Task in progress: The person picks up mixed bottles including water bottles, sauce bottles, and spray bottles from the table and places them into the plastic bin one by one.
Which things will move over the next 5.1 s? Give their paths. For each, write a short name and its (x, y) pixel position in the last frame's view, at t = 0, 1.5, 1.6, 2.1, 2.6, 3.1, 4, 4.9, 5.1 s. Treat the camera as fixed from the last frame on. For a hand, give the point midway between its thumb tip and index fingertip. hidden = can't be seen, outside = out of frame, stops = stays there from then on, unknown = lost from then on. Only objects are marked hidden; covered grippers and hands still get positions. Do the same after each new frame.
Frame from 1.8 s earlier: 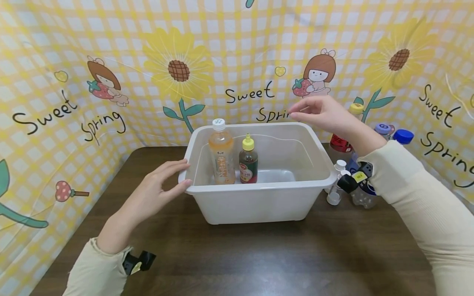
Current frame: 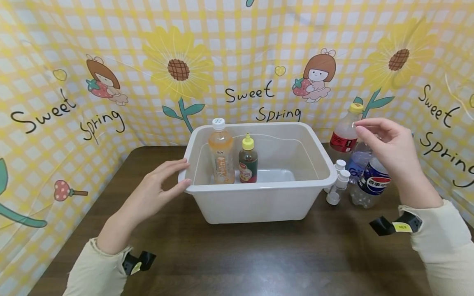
Pepsi bottle with blue cap: (377, 174) (377, 174) (377, 174) (378, 172) (378, 169) (381, 164) (384, 155) (383, 143) (382, 142)
right hand: (345, 127) (395, 133) (392, 135) (384, 142) (385, 138) (386, 130) (393, 119) (390, 101) (388, 99)

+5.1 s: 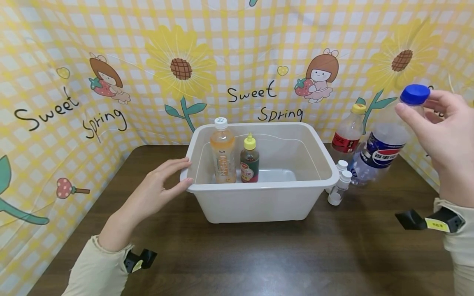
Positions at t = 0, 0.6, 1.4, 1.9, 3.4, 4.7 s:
Pepsi bottle with blue cap: (385, 142) (377, 132) (366, 120) (356, 113) (307, 109) (284, 131)
right hand: (391, 100) (381, 91) (368, 79) (354, 74) (297, 73) (276, 100)

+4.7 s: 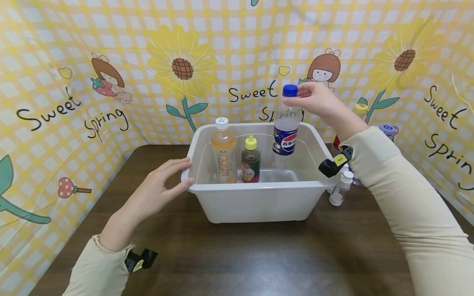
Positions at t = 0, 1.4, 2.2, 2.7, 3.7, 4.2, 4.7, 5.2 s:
Pepsi bottle with blue cap: (286, 131) (280, 146) stops
right hand: (278, 100) (273, 119) (272, 123) (274, 118) (285, 107) (293, 107) (302, 111) (313, 117)

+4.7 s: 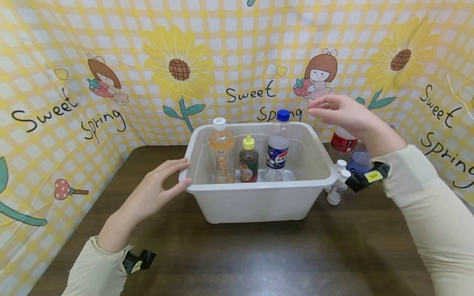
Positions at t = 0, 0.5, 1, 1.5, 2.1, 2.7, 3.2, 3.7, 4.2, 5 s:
right hand: (299, 111) (310, 117) (317, 124) (322, 136) (326, 147) (330, 156) (333, 162) (334, 168) (333, 173) (332, 176)

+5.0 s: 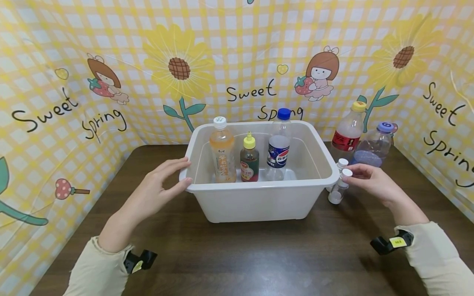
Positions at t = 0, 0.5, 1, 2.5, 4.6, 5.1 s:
small clear bottle with white cap: (341, 187) (341, 184) (343, 180) (353, 167) (356, 140) (347, 135)
right hand: (334, 175) (334, 173) (337, 169) (348, 152) (352, 121) (343, 117)

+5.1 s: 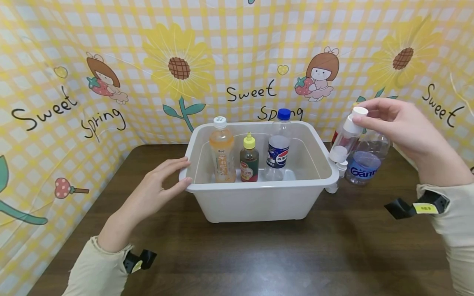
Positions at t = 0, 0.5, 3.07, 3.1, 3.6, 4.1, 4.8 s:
small clear bottle with white cap: (347, 136) (335, 135) (294, 138) (294, 139) (285, 143) (280, 147) (271, 151)
right hand: (343, 118) (330, 117) (284, 123) (284, 123) (277, 128) (271, 132) (262, 138)

